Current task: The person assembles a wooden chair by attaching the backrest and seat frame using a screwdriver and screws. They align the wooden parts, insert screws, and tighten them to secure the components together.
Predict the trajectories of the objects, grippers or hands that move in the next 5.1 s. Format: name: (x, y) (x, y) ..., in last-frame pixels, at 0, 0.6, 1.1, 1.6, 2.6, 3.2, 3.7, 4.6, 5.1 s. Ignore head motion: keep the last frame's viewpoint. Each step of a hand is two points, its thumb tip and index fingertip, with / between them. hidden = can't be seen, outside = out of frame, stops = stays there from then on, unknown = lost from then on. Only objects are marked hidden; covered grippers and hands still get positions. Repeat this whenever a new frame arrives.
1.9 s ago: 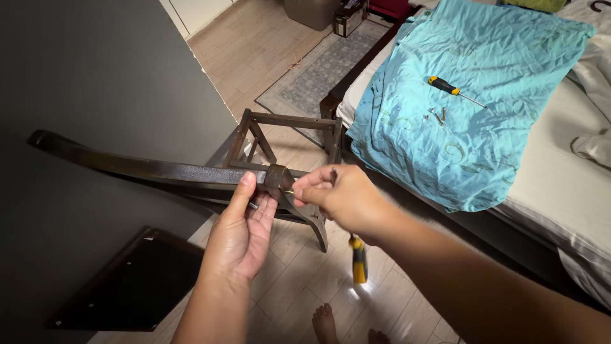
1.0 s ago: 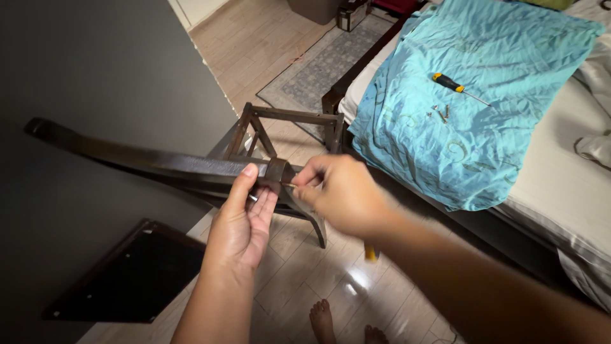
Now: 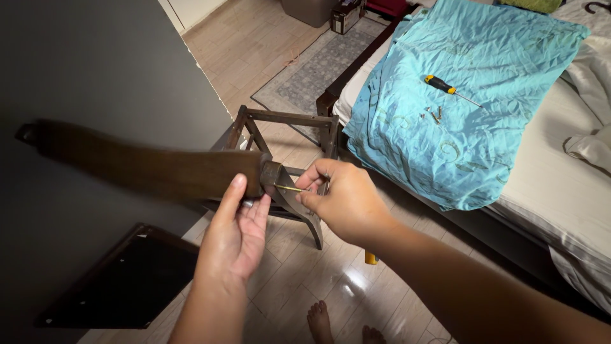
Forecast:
yellow and black T-handle hex key: (370, 256) (374, 257) (386, 258) (379, 257) (372, 196) (373, 198) (343, 248) (349, 250) (416, 270)
brass bolt: (289, 188) (293, 190) (297, 189) (296, 182) (271, 156) (272, 158) (285, 151) (289, 148) (362, 162)
curved wooden backrest slat: (148, 169) (148, 171) (146, 175) (146, 178) (138, 177) (141, 180) (132, 183) (140, 170) (134, 188)
left hand: (240, 179)/(246, 171) (242, 174)/(242, 170) (229, 170)/(239, 170) (228, 172)/(239, 172) (229, 171)/(238, 171) (224, 172)/(238, 172) (229, 168)/(238, 167) (185, 193)/(245, 196) (346, 215)/(346, 200)
right hand: (299, 199)/(304, 191) (299, 203)/(302, 189) (309, 199)/(305, 192) (307, 193)/(301, 191) (266, 197)/(289, 170) (268, 197)/(291, 175) (266, 202)/(295, 177) (279, 208)/(295, 176) (367, 177)/(357, 192)

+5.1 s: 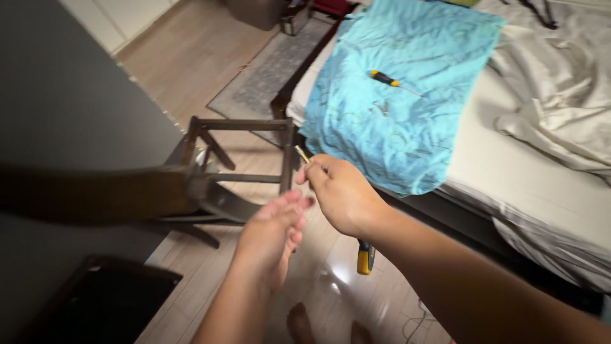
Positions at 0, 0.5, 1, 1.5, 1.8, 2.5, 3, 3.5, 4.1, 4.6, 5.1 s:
yellow and black T-handle hex key: (365, 252) (441, 202) (430, 150) (415, 149) (412, 157) (419, 156) (337, 276) (291, 280) (238, 165) (230, 184) (237, 176)
brass bolt: (303, 156) (407, 112) (419, 81) (406, 99) (403, 106) stops
curved wooden backrest slat: (76, 196) (76, 196) (76, 196) (76, 196) (76, 196) (76, 196) (76, 196) (76, 196) (49, 207) (53, 201) (65, 201)
left hand: (300, 209)/(301, 195) (373, 123)/(372, 122) (399, 94)/(394, 93) (395, 113)/(389, 111) (388, 120)/(384, 115) (371, 169)/(345, 162) (297, 258)/(313, 252) (285, 254)/(294, 256) (192, 161)/(213, 169) (181, 166)/(203, 169) (183, 164)/(198, 168)
right hand: (313, 170)/(306, 186) (400, 130)/(396, 132) (412, 99)/(411, 103) (402, 112)/(403, 115) (404, 120)/(403, 120) (361, 98)/(345, 95) (289, 187)/(273, 186) (266, 201)/(257, 210) (208, 208)/(233, 180) (205, 209)/(215, 174) (207, 210)/(223, 172)

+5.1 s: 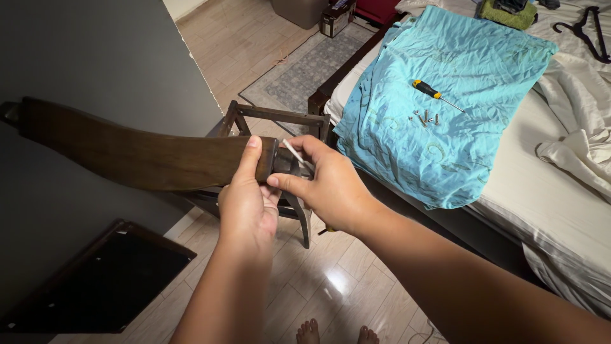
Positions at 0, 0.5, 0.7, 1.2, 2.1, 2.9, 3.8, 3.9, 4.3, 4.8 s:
yellow and black T-handle hex key: (299, 157) (322, 174) (340, 252) (367, 283) (323, 235) (318, 238) (313, 236) (313, 237) (334, 221) (412, 158)
curved wooden backrest slat: (148, 160) (135, 160) (139, 157) (202, 147) hidden hidden hidden hidden hidden hidden
left hand: (250, 141)/(257, 148) (240, 151)/(252, 149) (228, 174)/(244, 166) (332, 219)/(335, 227) (292, 215)/(293, 209) (299, 214)/(307, 218) (299, 213)/(304, 216) (305, 219)/(305, 217) (311, 218)/(312, 221) (389, 151)/(393, 153)
right hand: (272, 183)/(284, 152) (313, 186)/(299, 182) (330, 200)/(317, 189) (337, 245)/(341, 210) (322, 220)/(320, 220) (315, 216)/(310, 216) (303, 211)/(304, 223) (301, 211)/(304, 223) (333, 198)/(324, 202) (421, 133)/(412, 136)

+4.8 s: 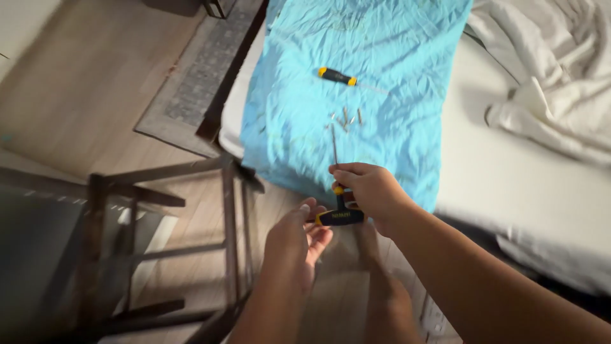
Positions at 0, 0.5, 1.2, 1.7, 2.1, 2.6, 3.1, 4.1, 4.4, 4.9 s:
yellow and black T-handle hex key: (340, 203) (375, 169) (376, 148) stops
yellow and black screwdriver: (347, 79) (348, 77) (317, 82) (293, 333) outside outside outside outside outside outside
left hand: (303, 211)/(313, 205) (342, 97)/(343, 80) (327, 116)/(324, 131) (286, 305)/(281, 301) outside/(237, 331) outside/(227, 332) outside/(228, 330) (228, 343)/(234, 334) (230, 339)/(239, 332) (227, 337)/(237, 329)
right hand: (337, 173)/(329, 174) (371, 145)/(368, 147) (329, 127)/(324, 136) (316, 342)/(310, 332) outside outside/(301, 342) outside/(298, 330) outside/(294, 331) outside/(299, 336) outside/(309, 332)

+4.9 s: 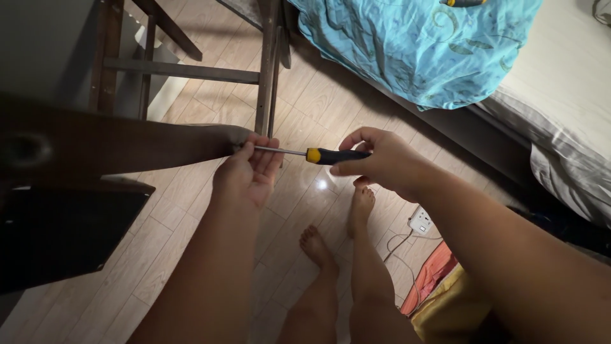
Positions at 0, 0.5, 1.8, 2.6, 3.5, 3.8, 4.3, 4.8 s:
yellow and black screwdriver: (321, 156) (313, 165) (317, 167) (316, 161) (319, 165) (320, 166) (317, 167) (308, 172)
left hand: (245, 144)/(258, 139) (277, 155)/(285, 147) (262, 154)/(275, 147) (251, 154)/(262, 143) (262, 154)/(270, 146) (260, 157)/(270, 147) (236, 158)/(247, 152) (231, 157)/(243, 150)
right hand: (335, 168)/(341, 155) (327, 161)/(335, 167) (355, 151)/(350, 180) (353, 160)/(344, 160) (350, 162)/(346, 161) (357, 143)/(350, 168) (345, 171)/(337, 159) (322, 194)/(321, 173)

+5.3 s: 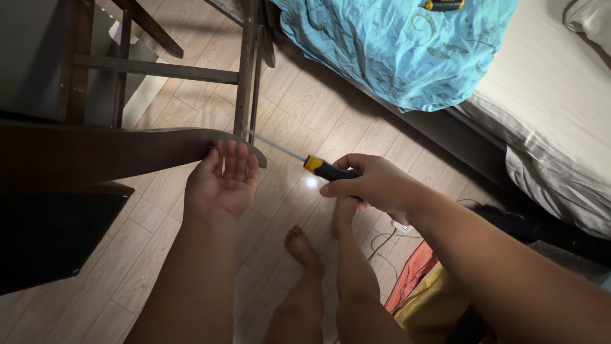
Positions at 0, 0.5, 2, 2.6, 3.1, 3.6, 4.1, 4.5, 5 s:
yellow and black screwdriver: (320, 168) (277, 136) (248, 125) (255, 118) (259, 118) (266, 120) (294, 100) (410, 38) outside
thin wood screw: (220, 148) (219, 149) (219, 144) (222, 144) (226, 145) (231, 142) (246, 113) (352, 49) outside
left hand: (213, 150)/(223, 144) (167, 156)/(190, 141) (158, 147)/(182, 132) (153, 151)/(181, 130) (143, 139)/(174, 119) (139, 149)/(170, 125) (259, 163)/(260, 155) (351, 54)/(360, 54) outside
right hand: (328, 192)/(330, 181) (262, 152)/(270, 166) (221, 145)/(224, 143) (236, 147)/(241, 142) (239, 142)/(244, 139) (245, 147)/(251, 142) (265, 127)/(268, 121) (376, 53)/(373, 57) outside

